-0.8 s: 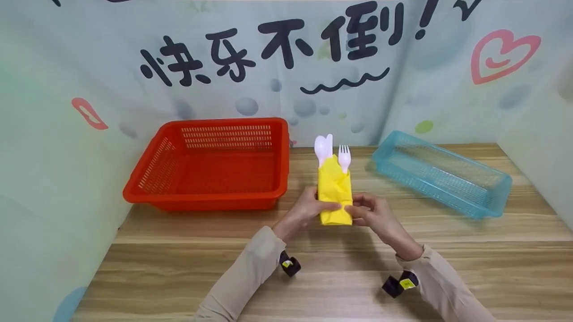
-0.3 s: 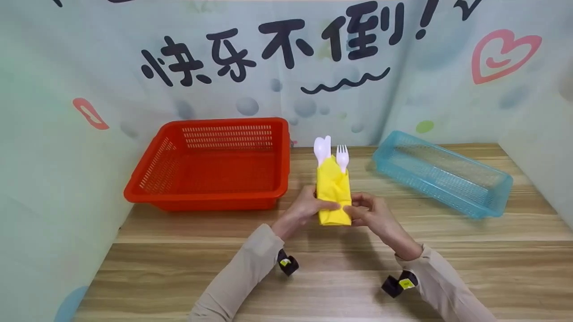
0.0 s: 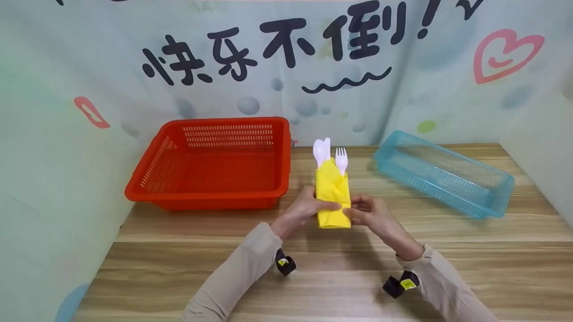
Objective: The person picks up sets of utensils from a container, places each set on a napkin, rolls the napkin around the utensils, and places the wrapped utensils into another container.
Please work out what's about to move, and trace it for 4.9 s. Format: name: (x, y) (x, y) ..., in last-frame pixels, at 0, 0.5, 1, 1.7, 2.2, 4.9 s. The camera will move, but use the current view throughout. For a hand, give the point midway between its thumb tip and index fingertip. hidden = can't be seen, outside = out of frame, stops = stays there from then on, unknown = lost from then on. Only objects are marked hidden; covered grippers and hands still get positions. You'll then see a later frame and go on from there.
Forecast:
yellow napkin bundle with plastic utensils: (332, 189) (327, 183) (274, 142) (245, 142) (246, 157) hidden
left hand: (336, 194) (330, 187) (279, 147) (243, 141) (243, 153) unknown
right hand: (343, 201) (338, 188) (308, 172) (274, 168) (278, 173) (277, 176)

